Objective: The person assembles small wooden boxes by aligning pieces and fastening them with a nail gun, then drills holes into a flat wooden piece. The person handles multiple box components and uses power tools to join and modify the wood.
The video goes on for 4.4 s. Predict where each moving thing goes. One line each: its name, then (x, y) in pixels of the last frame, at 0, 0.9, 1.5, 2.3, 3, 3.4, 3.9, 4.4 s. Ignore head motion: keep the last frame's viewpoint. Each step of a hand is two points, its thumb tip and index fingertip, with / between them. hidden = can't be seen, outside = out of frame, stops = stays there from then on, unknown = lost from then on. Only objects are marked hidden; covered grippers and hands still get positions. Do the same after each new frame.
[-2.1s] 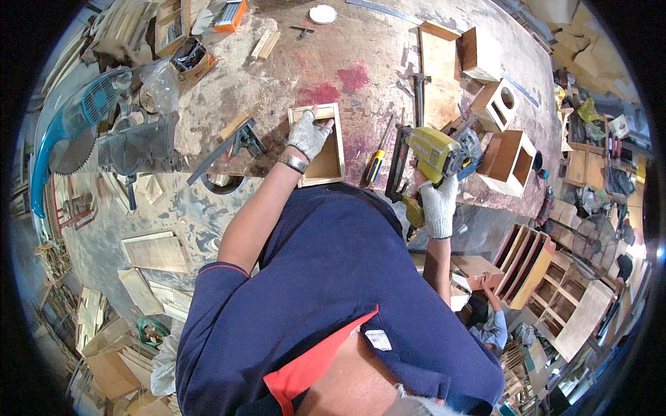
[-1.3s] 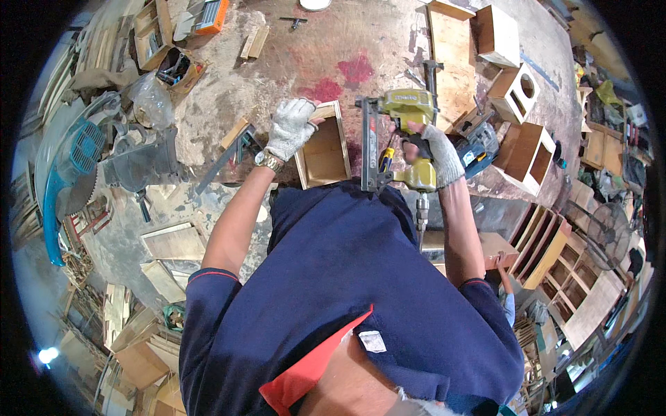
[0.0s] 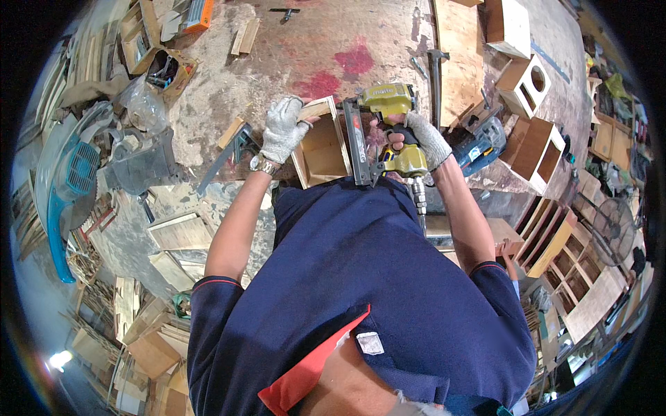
yellow-green nail gun: (387, 123) (452, 153) (387, 128) (359, 134) (402, 129) (402, 136) stops
small pale wooden box: (319, 144) (324, 84) (330, 79) (324, 83) (327, 72) (338, 93) (303, 109) (293, 122)
short wooden strip: (231, 133) (231, 133) (231, 133) (231, 133) (231, 133) (231, 133) (238, 120) (307, 126)
left hand: (317, 120)/(309, 102) (337, 128)/(337, 106) (323, 64)/(316, 63) (326, 67)/(321, 61) (345, 93)/(311, 62) (288, 104)/(283, 91) (247, 119)/(233, 112) (307, 124)/(296, 116)
right hand: (391, 116)/(381, 115) (451, 157)/(449, 147) (390, 129)/(396, 107) (369, 144)/(371, 114) (398, 134)/(427, 112) (384, 99)/(400, 66) (346, 111)/(356, 102) (336, 149)/(340, 149)

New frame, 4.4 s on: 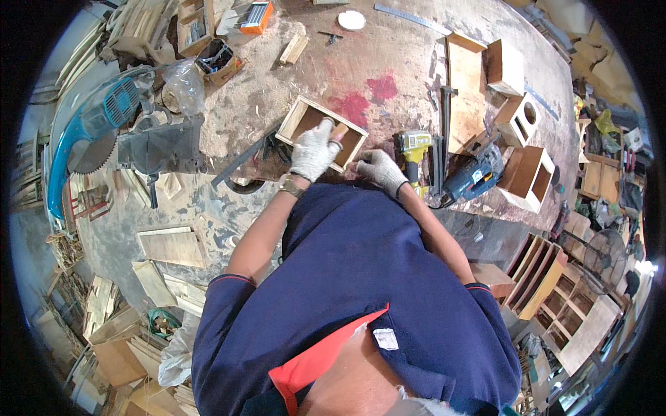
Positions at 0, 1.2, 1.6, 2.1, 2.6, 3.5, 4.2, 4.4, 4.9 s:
yellow-green nail gun: (416, 154) (416, 154) (416, 154) (416, 154) (414, 149) (444, 132) (401, 150) stops
small pale wooden box: (322, 133) (314, 133) (315, 132) (315, 134) (319, 132) (355, 109) (363, 106) stops
short wooden strip: (337, 134) (347, 141) (350, 146) (351, 151) (352, 154) hidden hidden hidden hidden
left hand: (335, 135)/(327, 127) (345, 139)/(337, 137) (339, 156)/(339, 144) (338, 158)/(339, 146) (350, 164)/(344, 150) (361, 154)/(356, 135) (371, 157)/(365, 134) stops
right hand: (356, 164)/(358, 167) (356, 134)/(358, 127) (357, 141)/(358, 138) (357, 145)/(361, 149) (403, 160)/(434, 140) (440, 147)/(449, 131) (407, 162)/(411, 142) stops

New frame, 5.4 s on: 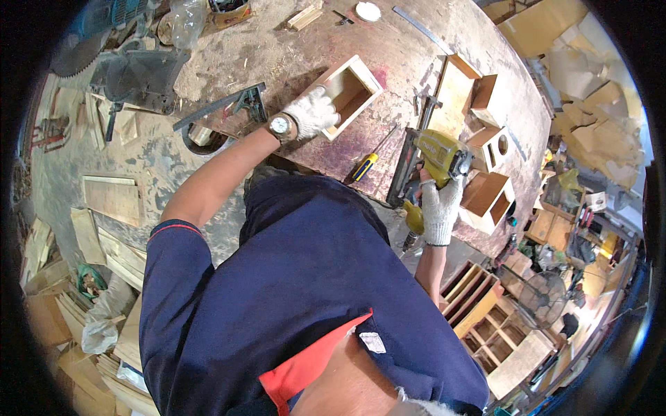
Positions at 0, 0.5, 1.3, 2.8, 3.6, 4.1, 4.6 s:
yellow-green nail gun: (432, 166) (417, 183) (371, 146) (434, 155) (415, 96) (395, 104) (398, 124)
small pale wooden box: (341, 97) (333, 91) (341, 117) (357, 85) (353, 81) stops
left hand: (325, 121)/(325, 121) (317, 103)/(286, 94) (333, 131)/(320, 98) (358, 93)/(363, 58) (353, 69)/(348, 63) (353, 70)/(349, 62) (360, 93)/(349, 65)
right hand: (425, 170)/(435, 163) (412, 187)/(422, 180) (364, 160)/(376, 139) (424, 164)/(438, 155) (413, 106)/(423, 85) (398, 118)/(406, 93) (393, 140)/(414, 122)

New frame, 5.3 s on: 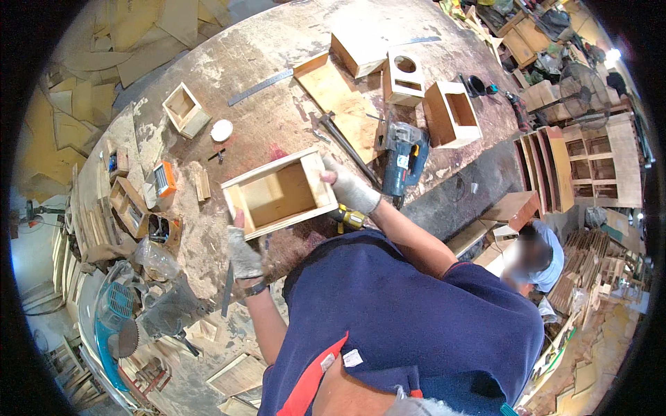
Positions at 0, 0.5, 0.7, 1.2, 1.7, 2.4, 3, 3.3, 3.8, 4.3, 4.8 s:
small pale wooden box: (279, 193) (361, 54) (398, 10) (399, 48) (367, 68) stops
small wooden box with brown side: (357, 52) (357, 52) (357, 52) (357, 52) (347, 36) (252, 200) (247, 217) (256, 210) stops
short wooden strip: (200, 186) (200, 186) (200, 186) (200, 186) (200, 186) (200, 186) (200, 186) (200, 186) (196, 182) (259, 214) (261, 220)
left hand: (238, 219)/(241, 206) (240, 224)/(236, 214) (233, 232)/(235, 223) (233, 238)/(239, 232) (239, 238)/(241, 233) (257, 230)/(242, 222) (256, 239)/(244, 234) (246, 219)/(239, 219) (197, 192)/(197, 193) (252, 219)/(249, 211) (269, 225)/(266, 213)
right hand: (315, 174)/(308, 153) (402, 50)/(391, 48) (439, 25)/(426, 24) (367, 52)/(382, 41) (347, 37)/(360, 30) (276, 180)/(274, 176) (299, 207)/(301, 184) (332, 214)/(328, 186) (321, 193)/(325, 169) (272, 196)/(271, 192) (281, 198)/(281, 202)

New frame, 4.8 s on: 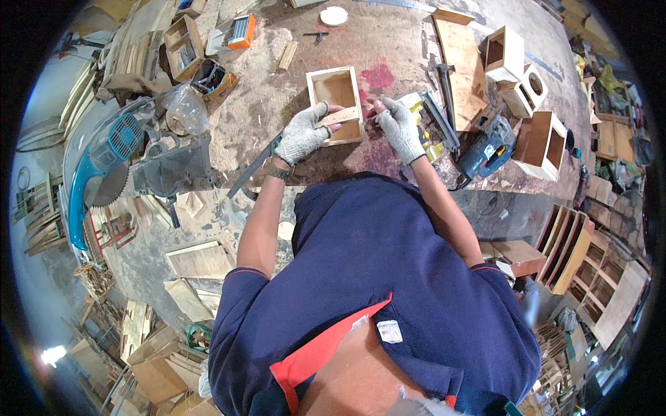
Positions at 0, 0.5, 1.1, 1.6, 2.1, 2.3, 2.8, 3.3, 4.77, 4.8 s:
short wooden strip: (339, 118) (339, 131) (348, 130) (343, 120) hidden hidden hidden hidden hidden hidden
left hand: (341, 128)/(342, 115) (305, 131)/(311, 111) (346, 145)/(348, 117) (345, 145)/(344, 125) (341, 133)/(340, 124) (342, 132)/(342, 124) (341, 134)/(341, 125) (342, 135)/(341, 126) (355, 144)/(342, 124) (355, 145)/(343, 124)
right hand: (369, 109)/(364, 112) (357, 126)/(358, 119) (370, 120)/(371, 117) (357, 117)/(360, 118) (355, 117)/(359, 119) (353, 128)/(358, 128) (353, 130)/(357, 130) (354, 130)/(358, 129) (350, 143)/(353, 102) (350, 143)/(353, 102)

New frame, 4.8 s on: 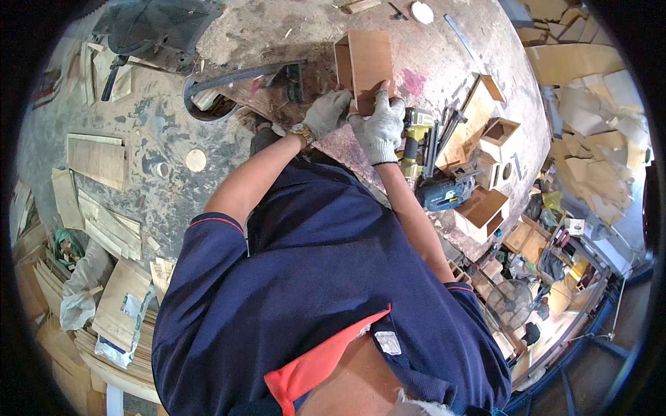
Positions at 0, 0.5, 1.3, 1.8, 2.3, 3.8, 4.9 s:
yellow-green nail gun: (417, 137) (417, 137) (434, 128) (401, 117) (400, 121) (432, 159) (432, 159)
dark claw hammer: (450, 131) (450, 131) hidden hidden hidden (450, 129) (381, 64)
left hand: (346, 116)/(350, 91) (344, 111)/(350, 87) (350, 112)/(348, 86) (350, 106)/(352, 90) (350, 107)/(350, 93) (332, 71)/(316, 47) (343, 60)/(330, 49)
right hand: (354, 112)/(386, 84) (352, 109)/(384, 79) (419, 131)/(435, 124) (401, 131)/(409, 108) (403, 136)/(413, 113) (431, 130)/(442, 136) (377, 86)/(377, 70)

